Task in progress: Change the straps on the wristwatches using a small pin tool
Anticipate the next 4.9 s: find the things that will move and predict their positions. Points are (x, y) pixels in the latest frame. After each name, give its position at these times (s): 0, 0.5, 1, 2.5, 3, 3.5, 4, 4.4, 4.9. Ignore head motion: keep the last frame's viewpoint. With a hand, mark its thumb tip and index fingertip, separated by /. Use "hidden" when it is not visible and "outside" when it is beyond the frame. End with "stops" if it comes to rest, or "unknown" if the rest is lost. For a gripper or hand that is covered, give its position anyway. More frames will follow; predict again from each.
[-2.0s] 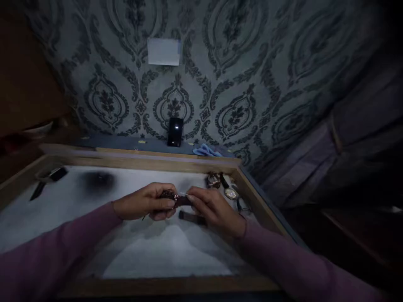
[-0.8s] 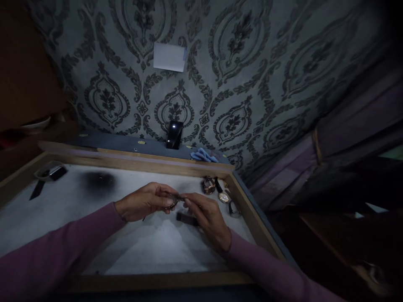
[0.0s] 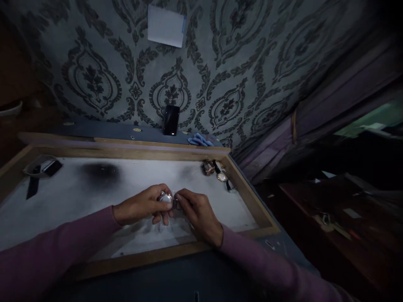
left hand: (179, 203)/(172, 201) (181, 195)/(172, 203) (180, 194)/(170, 202) (182, 192)/(172, 202) (180, 196)/(171, 204) (181, 199)/(172, 204) (180, 201)/(170, 206) (181, 202)/(170, 207) (181, 198)/(169, 205)
right hand: (177, 194)/(176, 207) (182, 193)/(179, 204) (183, 193)/(178, 206) (182, 197)/(177, 201) (181, 199)/(176, 203) (180, 200)/(176, 205) (181, 199)/(177, 206) (180, 199)/(181, 214) (183, 197)/(182, 210)

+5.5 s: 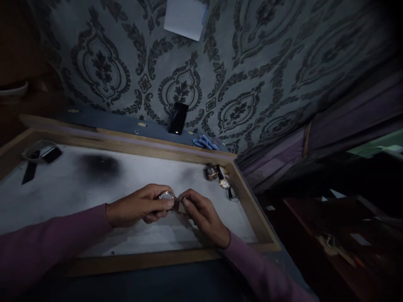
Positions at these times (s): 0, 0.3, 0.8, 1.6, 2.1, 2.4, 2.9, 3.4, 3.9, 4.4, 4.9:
silver wristwatch with brown strap: (167, 199) (165, 200) (163, 201) (160, 190) (162, 193) (163, 194) (162, 196) (164, 197) (164, 200) (166, 199) (163, 198)
left hand: (181, 201)/(169, 208) (178, 206)/(170, 207) (176, 212)/(167, 209) (170, 199)/(165, 200) (175, 199)/(167, 201) (175, 201)/(168, 203) (176, 203)/(168, 206) (175, 204)/(168, 205) (177, 206)/(168, 206) (179, 207)/(169, 208) (176, 204)/(167, 205)
right hand: (183, 199)/(177, 207) (182, 202)/(177, 209) (182, 194)/(174, 199) (176, 192)/(173, 201) (178, 196)/(173, 208) (178, 199)/(172, 212) (178, 201)/(174, 215) (178, 199)/(174, 212) (180, 201)/(174, 215) (183, 202)/(174, 213) (179, 200)/(177, 213)

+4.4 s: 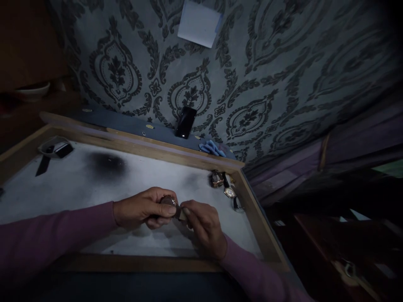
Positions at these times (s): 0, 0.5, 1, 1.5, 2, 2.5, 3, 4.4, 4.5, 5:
left hand: (180, 212)/(170, 212) (177, 209)/(169, 209) (179, 212)/(171, 211) (179, 211)/(169, 212) (179, 207)/(171, 209) (179, 205)/(169, 208) stops
right hand: (185, 208)/(175, 217) (181, 205)/(178, 218) (185, 210)/(177, 217) (184, 209)/(178, 218) (182, 206)/(178, 215) (183, 204)/(174, 214) (182, 204)/(174, 213) (180, 202)/(176, 214) stops

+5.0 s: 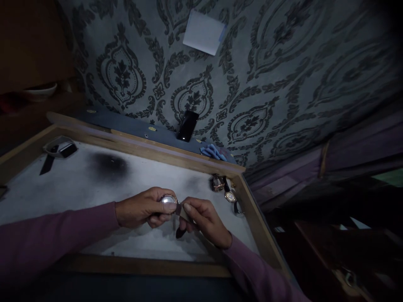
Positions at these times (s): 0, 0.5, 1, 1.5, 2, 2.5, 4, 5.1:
left hand: (182, 205)/(168, 208) (181, 207)/(167, 209) (182, 207)/(169, 209) (184, 212)/(171, 212) (182, 215)/(171, 215) (182, 211)/(171, 213) stops
right hand: (183, 204)/(181, 218) (183, 205)/(180, 220) (182, 205)/(180, 220) (182, 211)/(179, 225) (182, 212)/(176, 225) (183, 210)/(180, 224) stops

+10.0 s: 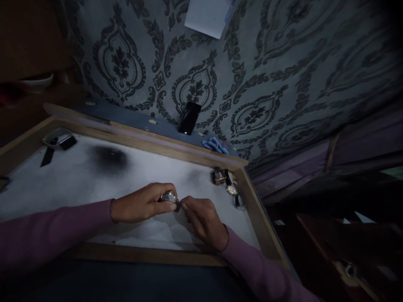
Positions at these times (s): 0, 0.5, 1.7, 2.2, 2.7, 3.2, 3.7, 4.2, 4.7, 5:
small metal pin tool: hidden hidden (179, 197) (179, 198) (185, 190) (180, 199) (179, 200) (178, 199) stops
left hand: (180, 207)/(172, 208) (179, 205)/(170, 208) (178, 204)/(172, 205) (176, 205)/(171, 204) (174, 205)/(169, 203) (172, 199)/(168, 200) stops
right hand: (183, 205)/(180, 215) (182, 202)/(181, 215) (182, 203)/(176, 198) (185, 199)/(179, 201) (187, 193)/(182, 189) (181, 201)/(179, 206) (182, 202)/(182, 215) (181, 202)/(179, 212) (179, 201)/(180, 212) (177, 201)/(178, 212)

